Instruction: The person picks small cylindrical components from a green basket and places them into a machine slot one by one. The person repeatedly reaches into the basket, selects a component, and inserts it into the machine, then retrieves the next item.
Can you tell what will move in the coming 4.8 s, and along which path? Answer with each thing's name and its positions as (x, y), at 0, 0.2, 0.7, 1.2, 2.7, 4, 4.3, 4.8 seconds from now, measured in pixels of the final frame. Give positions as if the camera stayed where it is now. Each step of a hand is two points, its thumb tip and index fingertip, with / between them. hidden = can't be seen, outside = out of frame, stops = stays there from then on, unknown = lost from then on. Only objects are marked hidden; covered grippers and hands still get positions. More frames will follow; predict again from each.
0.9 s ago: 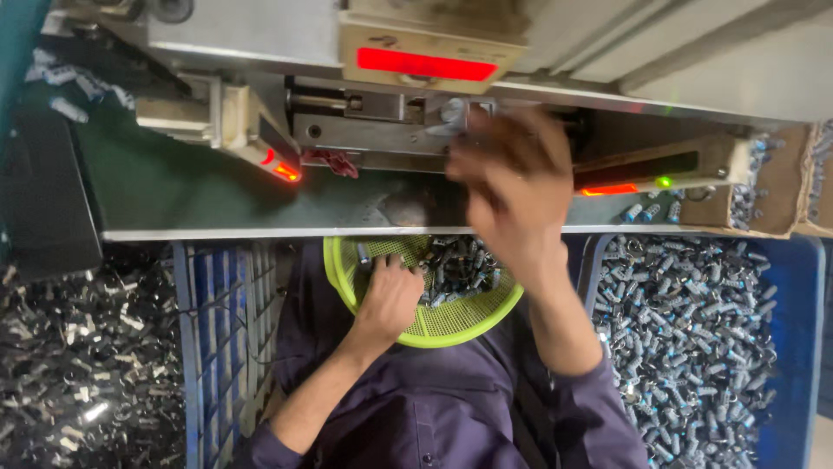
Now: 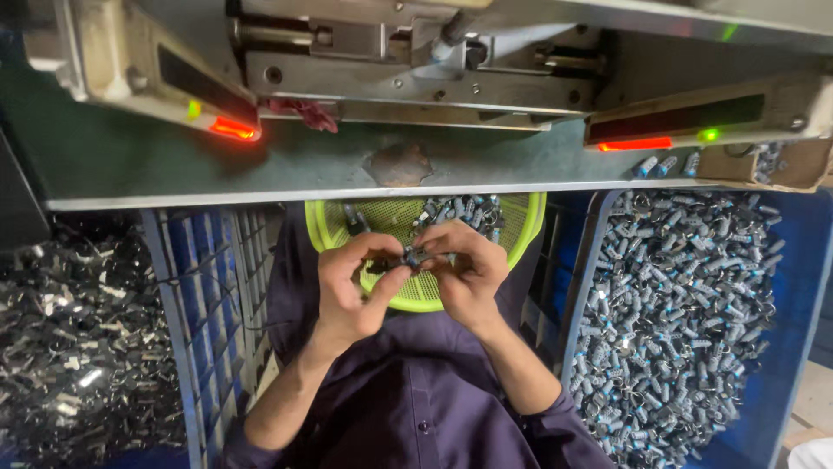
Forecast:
grey and blue cylindrical component: (416, 258) (425, 257) (474, 237) (472, 241) hidden hidden hidden hidden
grey and blue cylindrical component: hidden hidden hidden hidden (417, 252) (419, 30) (430, 50) (430, 50)
black metal clips: (381, 264) (383, 265) (377, 268) (382, 273) (371, 267) hidden hidden (392, 251)
left hand: (405, 272)/(399, 251) (408, 263)/(401, 250) (376, 266)/(383, 263) (401, 267)/(400, 279) (398, 264)/(390, 249) (408, 214)/(416, 201) (395, 244)/(404, 238) (386, 250)/(396, 234)
right hand: (428, 254)/(439, 245) (421, 258)/(445, 245) (482, 233)/(488, 222) (464, 242)/(495, 233) (419, 256)/(433, 242) (450, 58)/(431, 17) (433, 230)/(434, 213) (423, 257)/(433, 237)

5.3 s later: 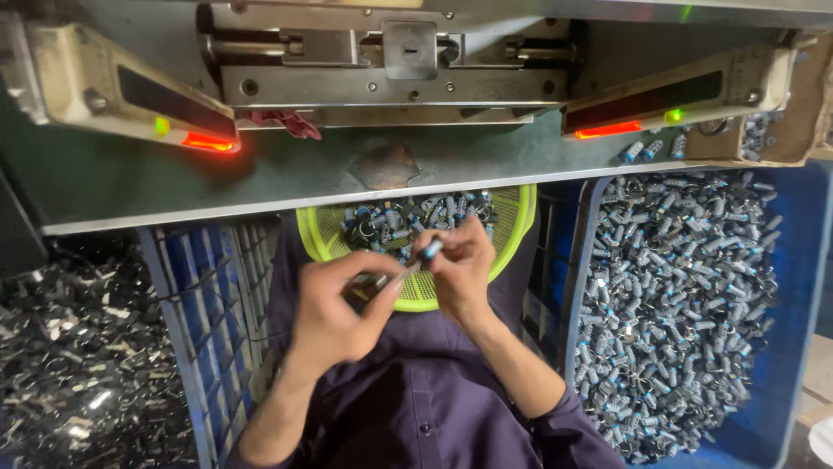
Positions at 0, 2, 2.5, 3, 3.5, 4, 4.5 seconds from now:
grey and blue cylindrical component: hidden hidden (380, 247) (412, 259) (412, 245) (422, 37) (416, 42)
black metal clips: (367, 285) hidden (347, 263) (381, 277) (354, 278) (331, 279) hidden

